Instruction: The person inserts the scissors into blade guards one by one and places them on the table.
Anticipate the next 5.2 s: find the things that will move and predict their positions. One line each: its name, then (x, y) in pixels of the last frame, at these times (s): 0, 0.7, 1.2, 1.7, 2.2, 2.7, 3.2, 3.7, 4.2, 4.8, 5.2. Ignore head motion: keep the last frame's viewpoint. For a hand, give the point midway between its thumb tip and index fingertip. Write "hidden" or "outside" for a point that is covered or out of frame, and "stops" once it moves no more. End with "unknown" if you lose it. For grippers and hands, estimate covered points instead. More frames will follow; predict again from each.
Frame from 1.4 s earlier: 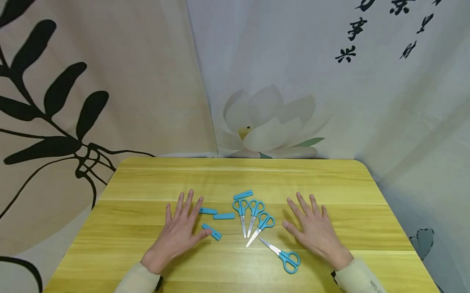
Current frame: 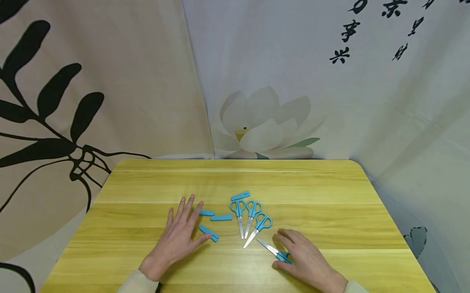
blue-handled scissors: (280, 256) (280, 253) (281, 252) (283, 247) (282, 246) (281, 245) (276, 243) (269, 238) (265, 232) (262, 223) (260, 223)
blue blade guard: (209, 233) (209, 233) (209, 233) (209, 233) (209, 233) (209, 234) (209, 234) (210, 228) (216, 225) (220, 221) (222, 221)
right hand: (269, 250) (271, 254) (273, 254) (276, 249) (276, 248) (275, 248) (270, 244) (263, 240) (260, 233) (257, 225) (255, 225)

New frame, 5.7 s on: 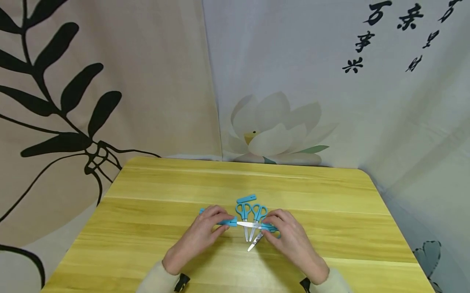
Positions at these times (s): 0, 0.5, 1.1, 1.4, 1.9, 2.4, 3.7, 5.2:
blue-handled scissors: (261, 226) (262, 225) (261, 224) (259, 224) (255, 222) (252, 223) (251, 221) (250, 219)
right hand: (258, 229) (256, 227) (255, 226) (253, 225) (250, 224) (247, 225) (244, 223) (245, 221)

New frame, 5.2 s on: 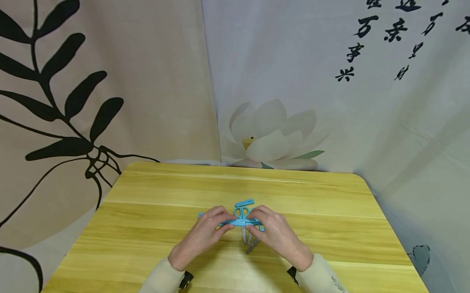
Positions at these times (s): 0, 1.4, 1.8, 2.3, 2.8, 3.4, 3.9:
blue-handled scissors: (248, 222) (233, 221) (217, 212) (212, 204) (210, 203) stops
blue blade guard: (232, 222) (220, 220) (205, 211) (200, 203) (199, 201) stops
left hand: (231, 224) (216, 221) (202, 212) (198, 204) (196, 202) (194, 203) (202, 200)
right hand: (243, 224) (247, 215) (259, 213) (262, 215) unknown

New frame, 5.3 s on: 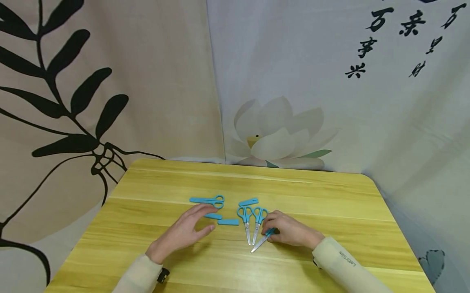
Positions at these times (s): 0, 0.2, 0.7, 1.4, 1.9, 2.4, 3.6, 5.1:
blue-handled scissors: (268, 235) (269, 235) (273, 232) (278, 231) (280, 231) (279, 229) (276, 229) (263, 232)
left hand: (213, 218) (214, 219) (224, 221) (232, 219) (231, 221) (231, 223) (229, 225) (225, 232)
right hand: (260, 237) (261, 238) (266, 234) (270, 232) (272, 231) (271, 231) (268, 229) (256, 233)

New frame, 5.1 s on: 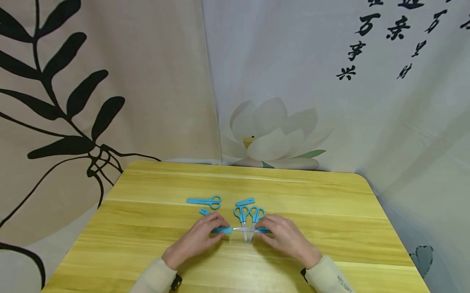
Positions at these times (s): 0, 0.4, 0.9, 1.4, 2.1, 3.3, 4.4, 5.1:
blue-handled scissors: (259, 230) (257, 231) (258, 229) (259, 230) (258, 227) (256, 224) (255, 221) hidden
blue blade guard: (222, 230) (222, 231) (224, 229) (226, 229) (228, 224) (236, 222) stops
left hand: (222, 232) (222, 233) (224, 231) (225, 231) (228, 224) (234, 223) stops
right hand: (252, 232) (251, 232) (251, 230) (252, 230) (250, 227) (250, 224) (248, 223) unknown

